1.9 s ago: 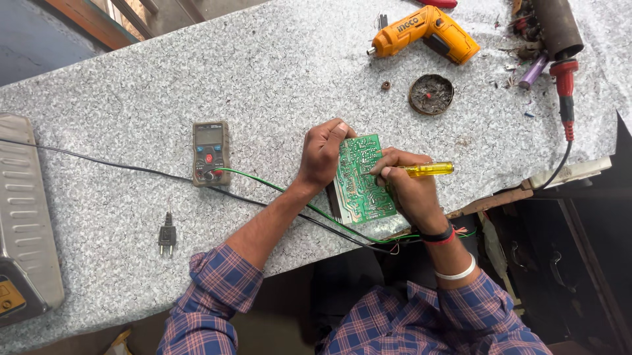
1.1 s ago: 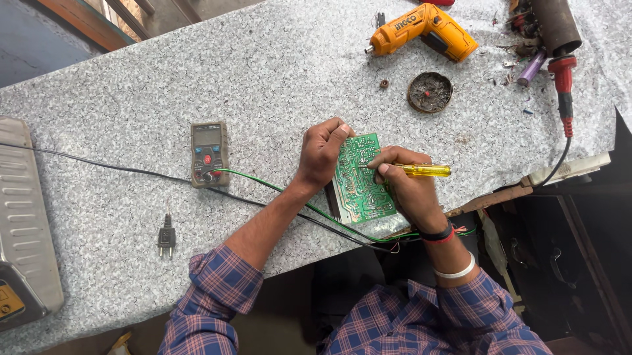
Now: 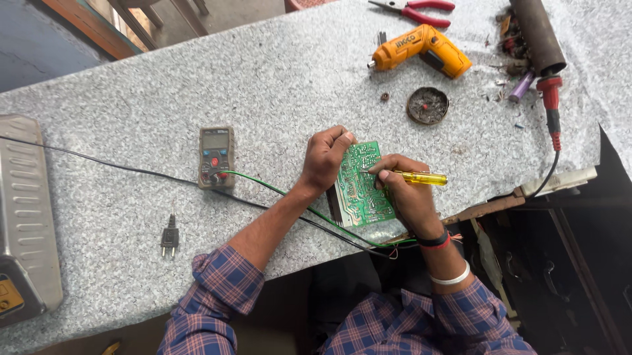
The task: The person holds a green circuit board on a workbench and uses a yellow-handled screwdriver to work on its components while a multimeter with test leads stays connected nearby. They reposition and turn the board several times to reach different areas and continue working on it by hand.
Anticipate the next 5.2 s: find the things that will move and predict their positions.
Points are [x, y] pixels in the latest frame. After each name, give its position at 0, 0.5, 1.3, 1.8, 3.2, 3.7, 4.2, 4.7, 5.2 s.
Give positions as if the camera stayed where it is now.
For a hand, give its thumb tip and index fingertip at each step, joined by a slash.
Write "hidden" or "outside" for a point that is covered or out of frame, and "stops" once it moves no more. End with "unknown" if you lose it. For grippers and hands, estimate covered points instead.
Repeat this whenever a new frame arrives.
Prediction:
green circuit board: [361, 185] [344, 225] [348, 214] [368, 175] [314, 94] [308, 86] [306, 80] [302, 76] [300, 72]
yellow-handled screwdriver: [415, 177] [396, 221] [401, 201] [416, 173] [348, 85] [339, 77] [336, 70] [332, 65] [330, 63]
left hand: [349, 135]/[351, 149] [332, 175]/[335, 186] [348, 168]/[342, 182] [377, 141]/[372, 147] [314, 67]/[318, 74] [308, 59]/[313, 66] [305, 52]/[310, 60] [300, 48]/[305, 55] [298, 44]/[304, 52]
right hand: [381, 175]/[372, 175] [364, 217]/[354, 214] [371, 200]/[362, 202] [389, 167]/[383, 167] [331, 82]/[325, 83] [322, 74]/[317, 77] [318, 66]/[315, 70] [316, 60]/[312, 63] [313, 60]/[308, 62]

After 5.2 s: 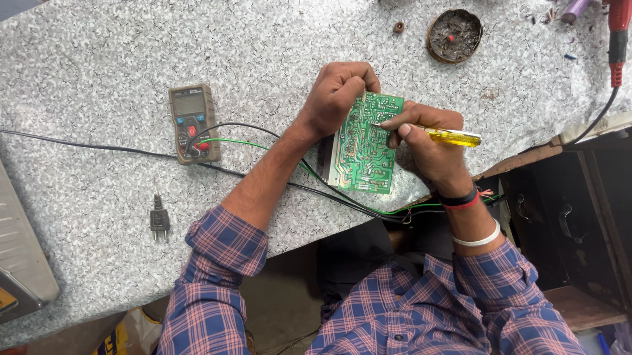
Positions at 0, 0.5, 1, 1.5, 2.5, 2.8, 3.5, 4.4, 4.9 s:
green circuit board: [364, 142] [362, 123] [353, 111] [355, 102] [354, 98] [351, 101] [361, 103] [359, 113] [361, 110]
yellow-handled screwdriver: [442, 136] [437, 115] [426, 102] [427, 92] [426, 88] [423, 92] [451, 91] [462, 97] [442, 89]
left hand: [359, 85]/[369, 96] [357, 65]/[366, 78] [345, 52]/[355, 67] [347, 42]/[357, 56] [345, 37]/[356, 51] [342, 38]/[353, 54] [353, 33]/[365, 48] [360, 38]/[364, 49] [364, 41]/[362, 50]
right hand: [401, 128]/[385, 127] [396, 106]/[383, 104] [389, 91]/[376, 88] [388, 81]/[375, 78] [389, 77]/[373, 74] [382, 85]/[368, 83] [404, 80]/[386, 79] [408, 85]/[388, 84] [403, 70]/[395, 47]

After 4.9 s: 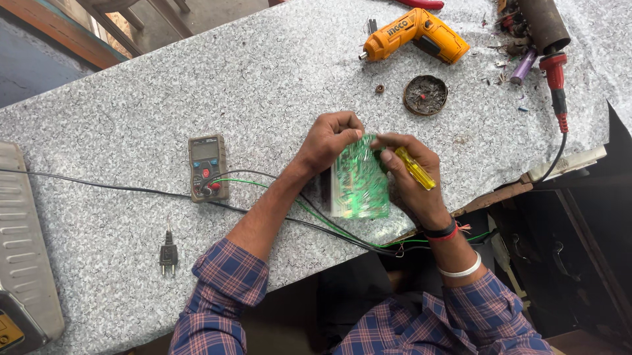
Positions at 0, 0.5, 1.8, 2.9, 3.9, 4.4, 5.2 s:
green circuit board: [359, 177] [368, 172] [382, 184] [394, 181] [342, 196] [340, 181] [324, 142]
yellow-handled screwdriver: [412, 166] [413, 164] [422, 168] [421, 162] [383, 179] [381, 160] [359, 138]
left hand: [360, 133]/[360, 138] [370, 145]/[364, 134] [377, 147]/[379, 146] [385, 144]/[388, 142] [342, 162]/[345, 163] [349, 141]/[350, 143] [315, 116]/[325, 100]
right hand: [385, 154]/[380, 139] [381, 161]/[389, 133] [394, 168]/[397, 145] [396, 162]/[399, 138] [359, 172]/[358, 158] [358, 155]/[362, 144] [340, 133]/[335, 134]

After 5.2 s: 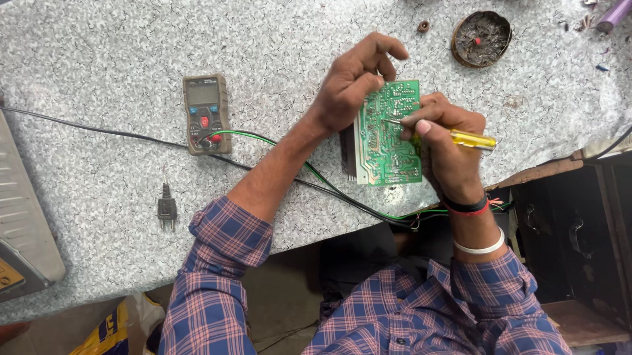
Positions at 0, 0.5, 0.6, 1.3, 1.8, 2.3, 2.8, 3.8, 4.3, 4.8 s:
green circuit board: [386, 133] [385, 133] [385, 134] [387, 136] [387, 136] [385, 135] [387, 139] [379, 150] [383, 133] [390, 126]
yellow-handled screwdriver: [457, 137] [457, 127] [457, 128] [463, 133] [460, 133] [462, 129] [466, 136] [455, 129] [461, 113] [466, 109]
left hand: [375, 85]/[400, 56] [387, 86]/[399, 86] [386, 88]/[399, 87] [386, 87]/[401, 87] [385, 88]/[400, 86] [384, 85]/[398, 85] [386, 87]/[399, 85] [377, 102]/[389, 93] [382, 85]/[395, 76] [387, 79]/[400, 72]
right hand: [421, 123]/[407, 121] [426, 114]/[407, 114] [427, 115]/[407, 115] [430, 122]/[410, 123] [427, 114]/[408, 116] [428, 118]/[407, 121] [427, 120]/[413, 121] [399, 127]/[407, 113] [406, 111]/[416, 104] [413, 107]/[423, 100]

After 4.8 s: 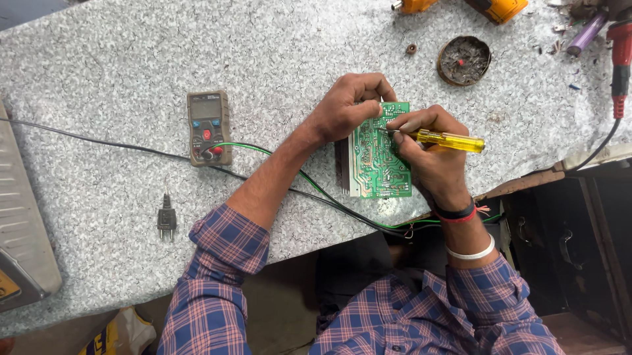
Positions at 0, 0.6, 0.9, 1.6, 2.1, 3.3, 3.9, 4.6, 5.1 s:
green circuit board: [378, 152] [380, 151] [398, 150] [409, 166] [388, 171] [379, 148] [385, 148] [383, 151] [378, 151]
yellow-handled screwdriver: [442, 139] [444, 141] [464, 142] [484, 147] [462, 159] [445, 136] [453, 137] [450, 141] [440, 149]
left hand: [374, 111]/[386, 106] [376, 108]/[388, 103] [395, 107]/[408, 100] [409, 123]/[420, 115] [385, 128]/[398, 120] [375, 106]/[385, 103] [380, 108]/[390, 104] [379, 111]/[389, 106] [373, 112]/[384, 106]
right hand: [398, 136]/[406, 130] [399, 137]/[408, 132] [421, 139]/[427, 137] [434, 148]/[451, 128] [415, 152]/[408, 143] [414, 124]/[391, 129] [420, 128]/[396, 134] [418, 128]/[396, 136] [405, 134]/[390, 137]

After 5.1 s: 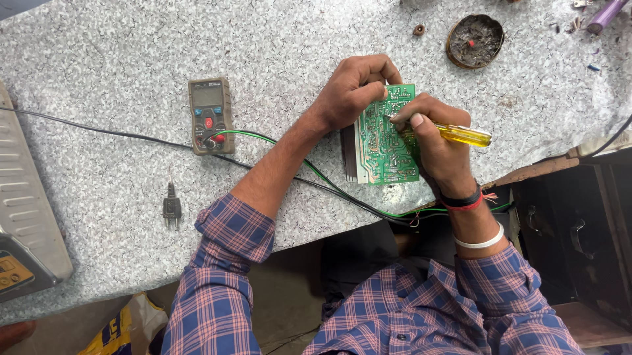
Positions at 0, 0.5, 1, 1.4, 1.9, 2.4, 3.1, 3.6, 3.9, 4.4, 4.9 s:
green circuit board: [384, 136] [382, 135] [386, 132] [384, 132] [391, 134] [384, 134] [382, 140] [386, 141] [383, 139] [407, 150] [411, 149]
yellow-handled screwdriver: [452, 132] [454, 128] [454, 126] [455, 123] [460, 128] [449, 126] [450, 131] [458, 132] [456, 129] [474, 138] [486, 111]
left hand: [380, 93]/[392, 87] [378, 93]/[390, 87] [382, 91]/[393, 85] [380, 90]/[391, 83] [389, 92]/[400, 87] [380, 93]/[392, 87] [377, 98]/[389, 92] [383, 99]/[394, 93] [380, 98]/[392, 91] [408, 107]/[416, 100] [381, 97]/[387, 87]
right hand: [414, 117]/[397, 120] [416, 122]/[397, 126] [415, 111]/[398, 118] [416, 116]/[397, 122] [421, 119]/[403, 123] [413, 114]/[396, 120] [412, 119]/[395, 126] [419, 124]/[402, 131] [415, 120]/[397, 128] [441, 136]/[429, 137] [451, 131]/[430, 134]

